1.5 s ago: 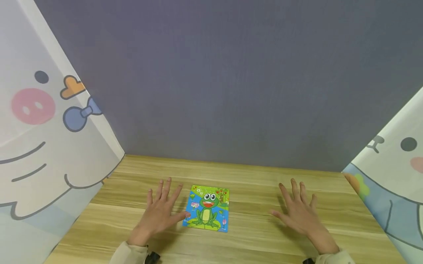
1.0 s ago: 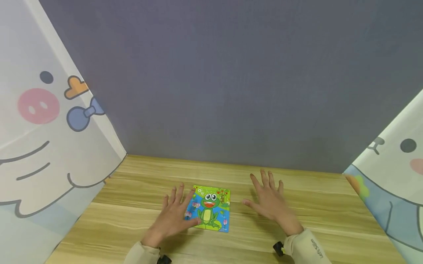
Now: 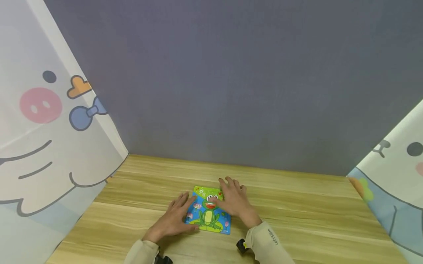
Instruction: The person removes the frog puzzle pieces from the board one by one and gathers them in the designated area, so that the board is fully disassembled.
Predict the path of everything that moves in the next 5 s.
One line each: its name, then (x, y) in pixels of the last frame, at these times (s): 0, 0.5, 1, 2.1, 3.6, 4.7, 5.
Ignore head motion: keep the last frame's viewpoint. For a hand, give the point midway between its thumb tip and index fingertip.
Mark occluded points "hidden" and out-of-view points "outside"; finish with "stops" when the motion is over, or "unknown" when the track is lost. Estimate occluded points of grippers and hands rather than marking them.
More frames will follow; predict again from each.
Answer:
green and blue puzzle piece with white flowers: (200, 195) (200, 195) (200, 195) (199, 194) (200, 194) (215, 192) (221, 192)
right hand: (213, 191) (207, 197) (200, 200) (198, 199) (202, 195) (218, 191) (225, 191)

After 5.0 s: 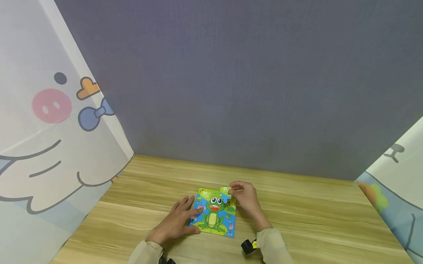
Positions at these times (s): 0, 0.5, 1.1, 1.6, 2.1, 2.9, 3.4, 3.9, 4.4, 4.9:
green and blue puzzle piece with white flowers: (225, 194) (236, 193) (247, 194) (253, 194) stops
right hand: (229, 192) (240, 193) (253, 194) (260, 195) (260, 196) (262, 196) (262, 196) (259, 192) (248, 191) (233, 193)

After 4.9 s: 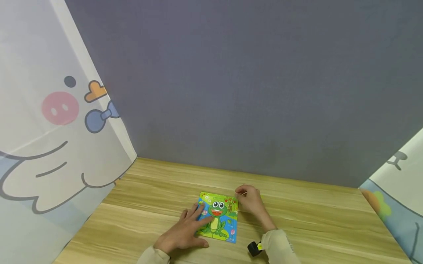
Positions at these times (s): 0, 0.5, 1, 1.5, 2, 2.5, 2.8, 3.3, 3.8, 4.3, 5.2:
right hand: (235, 197) (222, 202) (213, 207) (210, 209) (209, 209) (210, 208) (211, 206) (211, 204) (217, 201) (221, 201) (228, 200)

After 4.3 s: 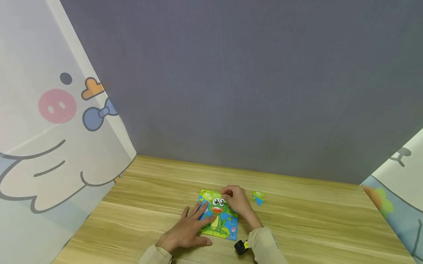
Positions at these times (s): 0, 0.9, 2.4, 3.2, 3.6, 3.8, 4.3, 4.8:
puzzle piece with frog eyes: (219, 200) (225, 199) (254, 199) (273, 200) (279, 201) stops
right hand: (221, 199) (228, 197) (260, 197) (280, 198) (285, 200) stops

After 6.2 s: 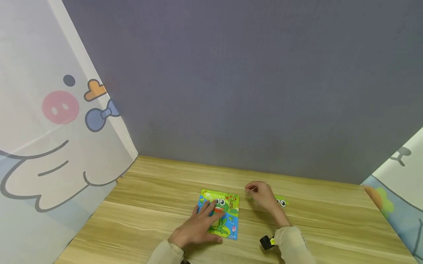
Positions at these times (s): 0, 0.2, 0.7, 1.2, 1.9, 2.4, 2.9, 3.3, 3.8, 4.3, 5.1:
green puzzle piece with red-flowered tree: (232, 202) (232, 202) (232, 202) (232, 202) (230, 202) (231, 202) (231, 200) (231, 201) (232, 202) (231, 201) (249, 198)
right hand: (247, 193) (238, 196) (227, 203) (223, 209) (224, 210) (224, 209) (227, 200) (229, 199) (233, 200) (235, 200) (254, 195)

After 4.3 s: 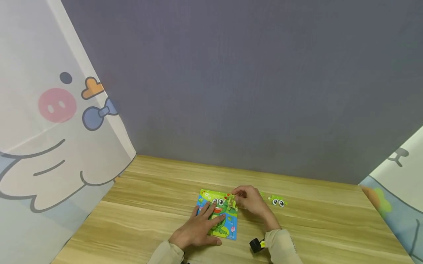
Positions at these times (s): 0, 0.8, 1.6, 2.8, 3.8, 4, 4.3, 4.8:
green puzzle piece with red-flowered tree: (231, 202) (248, 198) (266, 198) (294, 204) (297, 205) stops
right hand: (234, 200) (253, 195) (272, 195) (301, 200) (303, 202) (304, 202) (300, 198) (275, 192)

